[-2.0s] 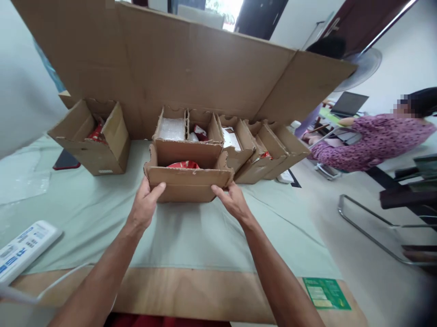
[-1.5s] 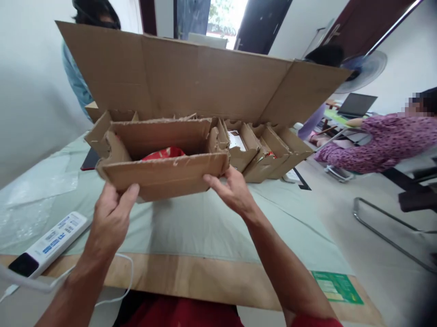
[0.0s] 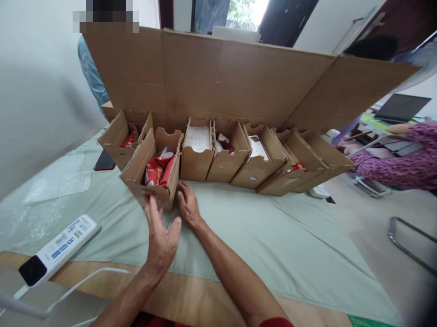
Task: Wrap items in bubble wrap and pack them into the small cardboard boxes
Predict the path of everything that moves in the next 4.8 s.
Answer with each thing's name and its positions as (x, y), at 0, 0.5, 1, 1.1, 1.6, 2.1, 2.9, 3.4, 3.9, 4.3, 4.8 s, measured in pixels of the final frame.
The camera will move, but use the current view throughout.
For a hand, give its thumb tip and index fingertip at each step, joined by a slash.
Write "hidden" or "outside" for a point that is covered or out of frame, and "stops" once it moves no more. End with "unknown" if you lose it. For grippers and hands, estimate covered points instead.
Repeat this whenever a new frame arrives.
small cardboard box with red packets: (154, 169) (164, 147) (162, 139) stops
small cardboard box with red and white packets: (125, 138) (125, 138) (110, 143) (107, 145) (143, 226) (194, 196) (191, 183) stops
bubble wrap sheet with flap: (60, 180) (60, 180) (60, 180) (60, 180) (60, 180) (60, 180) (60, 180) (98, 199) (200, 241) (209, 286) (212, 275)
rolled bubble wrap piece: (166, 155) (172, 136) hidden hidden hidden hidden hidden hidden hidden hidden hidden
left hand: (178, 215)/(153, 192) (180, 178)/(165, 161) (135, 220)/(118, 202) (119, 222)/(99, 209) (125, 232)/(113, 213) (167, 212)/(157, 195) (173, 252)/(175, 228) (164, 249)/(171, 229) (169, 248)/(167, 229) (174, 240)/(171, 242) (176, 252)/(178, 259)
right hand: (177, 190)/(175, 182) (179, 197)/(172, 191) (133, 154)/(130, 147) (130, 155)/(128, 155) (216, 211)/(205, 210) (220, 215)/(219, 202) (92, 193)/(87, 190) (115, 208)/(119, 212) (220, 263)/(231, 270) (235, 268)/(239, 273) (239, 258)/(243, 261)

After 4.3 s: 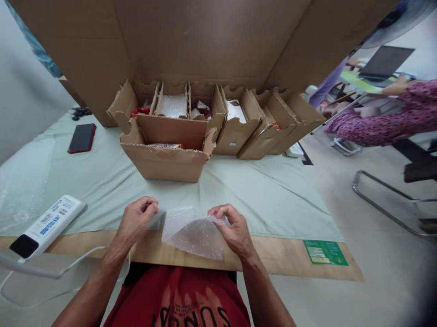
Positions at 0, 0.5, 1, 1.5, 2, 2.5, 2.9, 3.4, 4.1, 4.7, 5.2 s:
bubble wrap sheet with flap: (193, 233) (193, 224) (175, 221) (185, 220) (186, 218) (184, 219) (191, 217) (187, 217) (192, 213) (195, 225) (232, 225)
left hand: (159, 202)/(158, 205) (163, 211)/(166, 218) (158, 199)/(158, 202) (161, 210)/(158, 194) (151, 199)/(151, 194) (180, 219)/(180, 202) (172, 225)/(172, 203) (167, 244)/(171, 217) (157, 215)/(154, 202) (156, 217)/(157, 219) (228, 190)/(239, 182)
right hand: (214, 216)/(217, 218) (215, 207)/(220, 209) (200, 220)/(200, 223) (215, 194)/(218, 195) (219, 191)/(222, 188) (191, 213)/(191, 194) (233, 220)/(229, 204) (228, 227)/(220, 227) (230, 216)/(230, 201) (229, 224)/(228, 212) (242, 240)/(249, 221)

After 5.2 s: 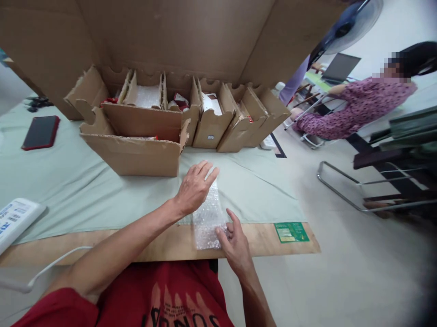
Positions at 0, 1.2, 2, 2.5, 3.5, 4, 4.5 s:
small cardboard box with red and white packets: (137, 142) (137, 142) (137, 142) (137, 142) (135, 133) (135, 134) (145, 141)
bubble wrap sheet with flap: (208, 213) (202, 192) (204, 203) (200, 217) (166, 136) stops
left hand: (206, 180)/(216, 171) (197, 217)/(201, 203) (185, 212)/(182, 202) (192, 223)/(201, 210) (130, 152)/(138, 147) (131, 152)/(139, 146) (115, 154)/(99, 137)
right hand: (220, 227)/(226, 209) (211, 216)/(205, 212) (212, 209)/(208, 204) (199, 224)/(200, 195) (168, 132)/(171, 137) (163, 138)/(165, 138) (190, 159)/(191, 141)

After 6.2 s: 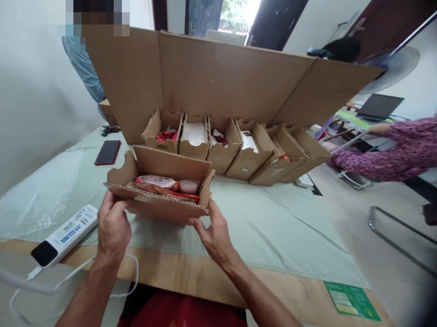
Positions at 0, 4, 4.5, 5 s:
small cardboard box with red and white packets: (163, 186) (126, 145) stops
left hand: (131, 197)/(132, 182) (209, 208)/(213, 207) stops
right hand: (191, 216)/(197, 193) (308, 157)/(311, 155) unknown

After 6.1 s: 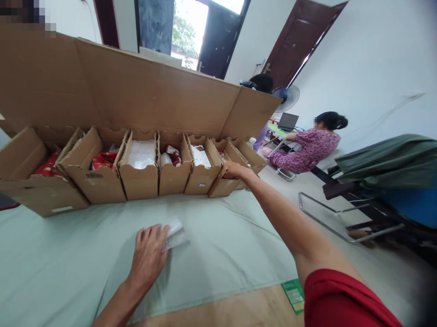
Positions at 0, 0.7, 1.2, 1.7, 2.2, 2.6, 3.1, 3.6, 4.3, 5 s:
small bubble wrap piece: (173, 233) (146, 243) (132, 249) (131, 234) hidden hidden hidden hidden hidden hidden
curled bubble wrap piece: hidden (171, 252) (151, 255) (157, 255) (148, 255) (156, 288) (160, 268) (158, 285) (142, 264) (146, 269)
folded bubble wrap piece: hidden hidden hidden hidden (204, 156) (146, 255) (145, 242) hidden hidden hidden
rolled bubble wrap piece: (165, 160) (165, 160) (165, 160) (165, 160) (165, 160) (165, 160) (156, 185) (141, 225) (114, 224) hidden
white bubble wrap sheet: (142, 153) (142, 153) (142, 153) (142, 153) (142, 153) (142, 153) (142, 153) (142, 153) (136, 138) (127, 234)
left hand: (160, 244)/(170, 229) (139, 233)/(143, 229) (152, 248)/(152, 234) (152, 252)/(155, 239) (140, 249)/(140, 234) (139, 282)/(152, 273) (146, 275)/(156, 249) (140, 281)/(153, 265) (125, 278)/(138, 260) (138, 279)/(129, 238)
right hand: (220, 177)/(217, 172) (186, 239)/(188, 241) (176, 220)/(175, 220) (206, 168)/(203, 167) (214, 154)/(210, 153) (158, 241)/(152, 244) (169, 159)/(166, 156) (157, 229)/(157, 230) (146, 148)/(145, 148) unknown

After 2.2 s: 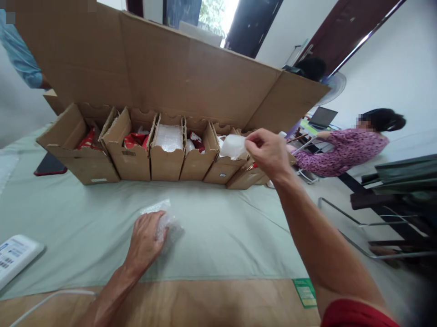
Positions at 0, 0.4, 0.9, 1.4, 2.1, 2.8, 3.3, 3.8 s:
rolled bubble wrap piece: hidden hidden hidden hidden hidden hidden (134, 102) (158, 217)
curled bubble wrap piece: (171, 232) (180, 259) (180, 245) (183, 257) (170, 237) (172, 242) (172, 240) (171, 250)
folded bubble wrap piece: (233, 146) (173, 231) (168, 220) hidden hidden hidden hidden hidden
rolled bubble wrap piece: (190, 145) (190, 145) (181, 169) (168, 205) (143, 200) hidden hidden hidden
white bubble wrap sheet: (168, 137) (168, 137) (168, 137) (168, 137) (171, 122) (154, 210) (155, 210) (154, 207)
left hand: (165, 225)/(164, 212) (166, 252)/(176, 246) (168, 248)/(178, 227) (167, 251)/(179, 240) (154, 246)/(167, 233) (163, 250)/(158, 214) (158, 249)/(163, 234) (158, 255)/(167, 238)
right hand: (245, 145)/(240, 143) (185, 221)/(180, 222) (193, 146)/(190, 143) (187, 209)/(187, 210) (180, 132)/(178, 133) unknown

